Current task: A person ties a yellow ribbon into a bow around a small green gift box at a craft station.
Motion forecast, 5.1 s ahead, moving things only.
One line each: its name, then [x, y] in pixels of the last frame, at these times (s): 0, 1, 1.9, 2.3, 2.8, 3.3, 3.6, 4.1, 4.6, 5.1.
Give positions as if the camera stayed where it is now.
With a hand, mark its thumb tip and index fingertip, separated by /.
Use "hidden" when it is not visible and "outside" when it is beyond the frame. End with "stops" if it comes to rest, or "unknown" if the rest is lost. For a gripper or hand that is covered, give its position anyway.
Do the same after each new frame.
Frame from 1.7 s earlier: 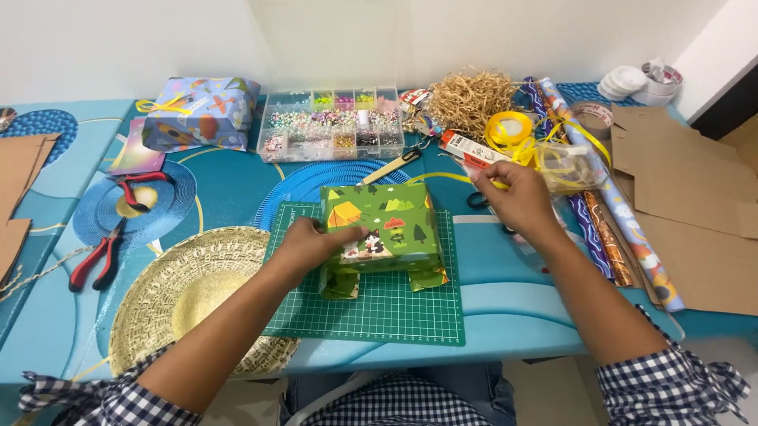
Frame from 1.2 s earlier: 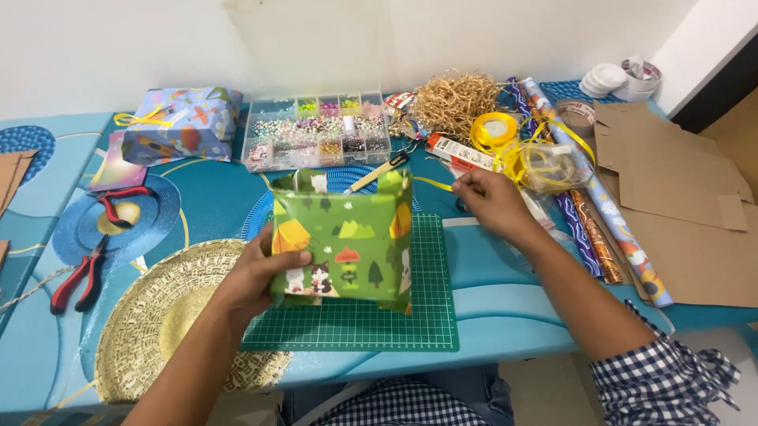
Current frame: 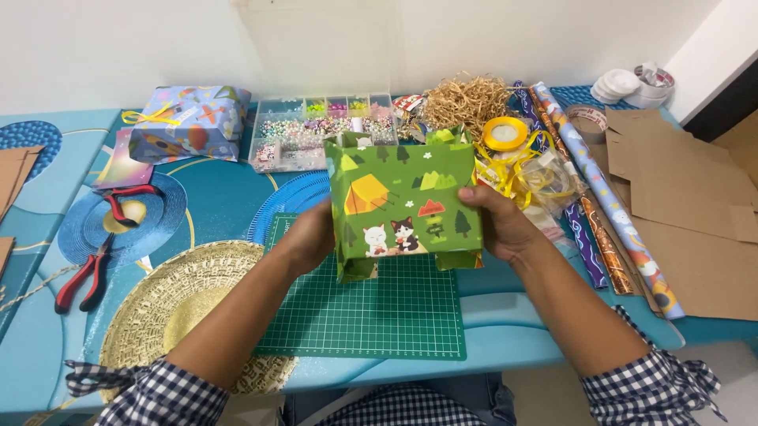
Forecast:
green patterned gift box: [403, 204] [410, 218] [396, 214] [395, 210] [371, 223] [366, 212] [363, 215] [368, 235] [366, 231] [358, 232]
yellow ribbon: [488, 180] [338, 240] [471, 208] [471, 194] [470, 202] [508, 196] [439, 231] [468, 210] [457, 212] [442, 232]
light blue wrapping paper roll: [604, 195] [604, 195] [604, 195] [604, 195] [632, 179] [609, 165] stops
dark blue wrapping paper roll: [571, 207] [571, 207] [571, 207] [571, 207] [622, 195] [604, 185] stops
copper wrapping paper roll: [593, 221] [593, 221] [593, 221] [593, 221] [651, 205] [643, 204] stops
red and white glue box: hidden hidden [470, 164] [467, 174] [496, 177] stops
clear plastic packet: [542, 222] [542, 222] [542, 222] [518, 219] [517, 210] [505, 196] stops
left hand: [320, 174]/[372, 192] [323, 243]/[332, 248] [369, 268]/[353, 170] [370, 272]/[350, 178] [351, 283]/[329, 193] [356, 274]/[325, 187] [351, 280]/[327, 191] [350, 292]/[338, 193] [357, 290]/[328, 198] [279, 236]/[293, 202]
right hand: [460, 190]/[431, 191] [451, 201]/[431, 214] [481, 214]/[482, 188] [515, 214]/[506, 189] [548, 172]/[533, 166] [437, 227]/[433, 223] [450, 226]/[451, 225] [528, 168]/[517, 162] [465, 168]/[466, 137] [452, 233]/[456, 230]

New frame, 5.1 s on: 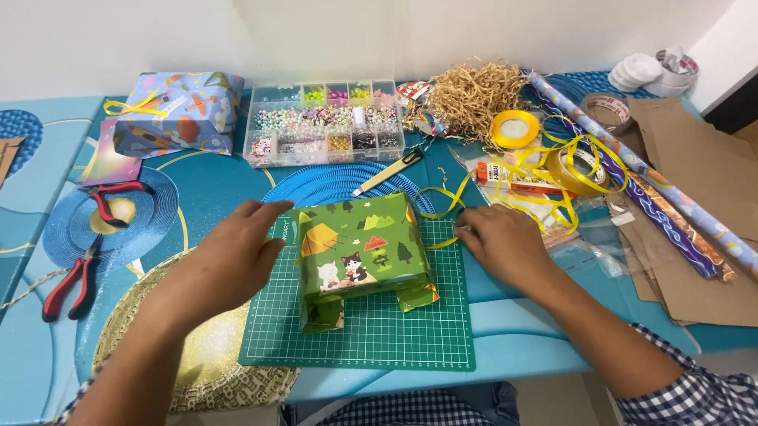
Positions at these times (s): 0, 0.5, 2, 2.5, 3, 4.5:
yellow ribbon: [448, 231] [450, 234] [378, 190] [381, 211] [390, 211] [384, 204]
left hand: [274, 241]/[288, 202] [231, 263]/[201, 288] [356, 224]/[345, 181] [371, 219]/[376, 211] [393, 208]/[393, 200] [380, 212]/[377, 202]
right hand: [459, 232]/[462, 228] [465, 219]/[470, 222] [384, 193]/[381, 191] [390, 180]/[387, 192] [393, 197]/[385, 194] [393, 199]/[384, 193]

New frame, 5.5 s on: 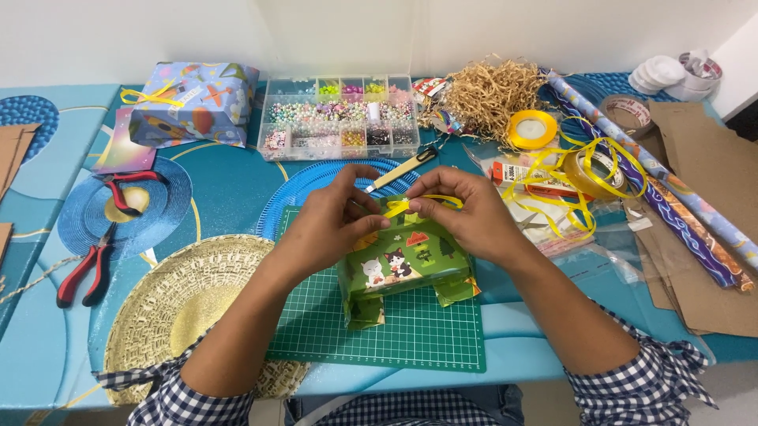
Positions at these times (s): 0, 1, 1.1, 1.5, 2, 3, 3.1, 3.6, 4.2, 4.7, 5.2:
yellow ribbon: [399, 207] [399, 219] [399, 222] [403, 217] [405, 217] [403, 223] [403, 223] [402, 218] [396, 224] [394, 225] [389, 225]
left hand: [381, 224]/[378, 177] [390, 230]/[397, 200] [389, 226]/[397, 212] [389, 222]/[391, 217] [389, 223]/[391, 215] [384, 221]/[391, 215] [383, 222]/[390, 215] [379, 216]/[386, 209] [379, 210]/[384, 210] [378, 214]/[378, 214] [380, 215]/[381, 219]
right hand: [415, 206]/[409, 195] [404, 217]/[399, 203] [402, 220]/[399, 206] [402, 233]/[396, 210] [401, 209]/[419, 178] [412, 227]/[408, 225] [410, 226]/[408, 224] [409, 228]/[401, 224] [414, 239]/[408, 238] [405, 225]/[399, 215] [408, 222]/[405, 220]

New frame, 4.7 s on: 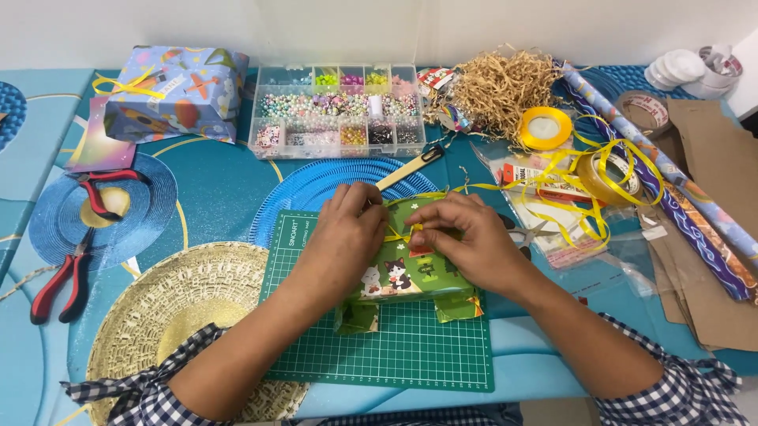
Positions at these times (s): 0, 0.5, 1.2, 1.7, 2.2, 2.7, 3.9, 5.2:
left hand: [382, 222]/[382, 222] [386, 226]/[387, 230] [391, 212]/[381, 205] [386, 220]/[380, 183] [386, 214]/[395, 212] [379, 211]/[391, 216] [387, 222]/[383, 226] [403, 232]/[394, 227]
right hand: [412, 237]/[406, 226] [415, 233]/[413, 231] [416, 229]/[416, 230] [417, 233]/[418, 230] [419, 234]/[417, 234] [424, 237]/[422, 241] [431, 228]/[426, 231] [437, 256]/[429, 245]

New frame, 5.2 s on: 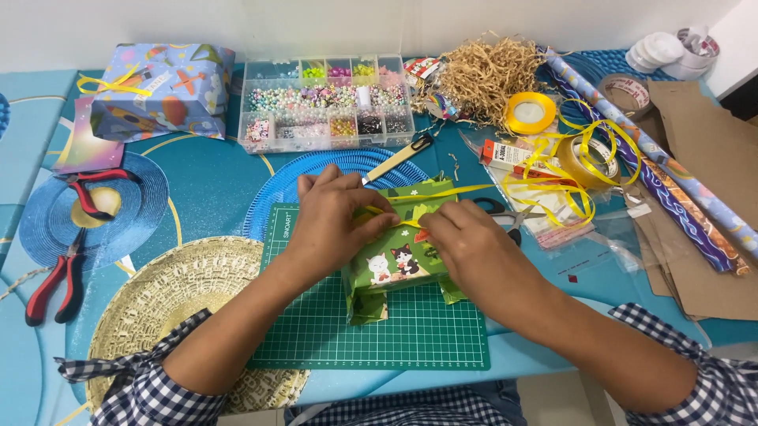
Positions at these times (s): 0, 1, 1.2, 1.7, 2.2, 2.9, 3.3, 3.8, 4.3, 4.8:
yellow ribbon: [405, 222] [404, 225] [400, 223] [404, 222] [409, 226] [427, 234] stops
black-handled scissors: [508, 218] [508, 218] [508, 218] [508, 218] [508, 218] [508, 218] [508, 218] [512, 234] [529, 252] [530, 241]
left hand: [395, 217]/[386, 213] [397, 220]/[391, 215] [395, 220]/[386, 215] [395, 221]/[383, 218] [388, 216]/[385, 221] [395, 246]/[405, 245] [394, 257]/[408, 237] [393, 258]/[420, 236] [391, 259]/[412, 233] [390, 259]/[414, 233]
right hand: [429, 240]/[421, 229] [412, 233]/[413, 232] [404, 232]/[406, 226] [413, 223]/[405, 205] [437, 240]/[429, 250] [443, 250]/[429, 251] [539, 235]/[537, 229] [502, 245]/[505, 232] [526, 272]/[538, 244] [536, 258]/[513, 273]

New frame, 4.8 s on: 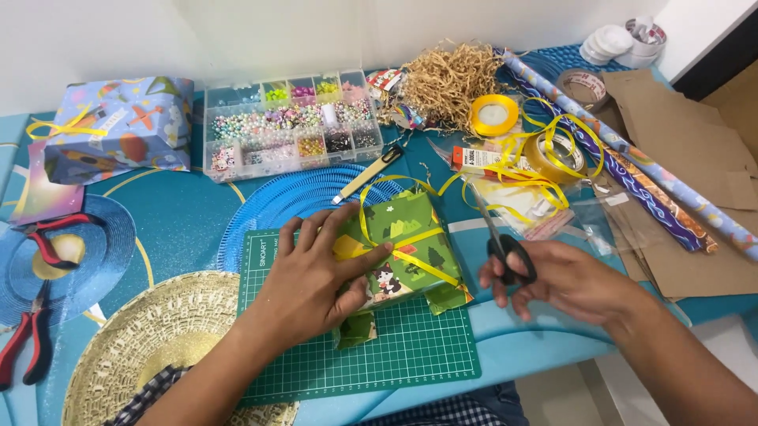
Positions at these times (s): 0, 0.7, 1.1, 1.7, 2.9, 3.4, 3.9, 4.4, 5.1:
black-handled scissors: [502, 246] [432, 185] [438, 191] [495, 193] [548, 233] stops
left hand: [365, 279]/[388, 249] [365, 281]/[389, 250] [363, 281]/[390, 249] [364, 279]/[387, 250] [369, 256]/[379, 251] [371, 247]/[370, 252] [369, 240]/[371, 237] [374, 242]/[377, 236] [355, 251]/[353, 238]
right hand: [511, 261]/[491, 277] [434, 151]/[449, 221] [431, 168]/[447, 209] [486, 204]/[519, 218] [424, 248]/[423, 248] [414, 225]/[422, 225] [421, 238]/[421, 237] [425, 244]/[425, 251] [428, 245]/[426, 251]

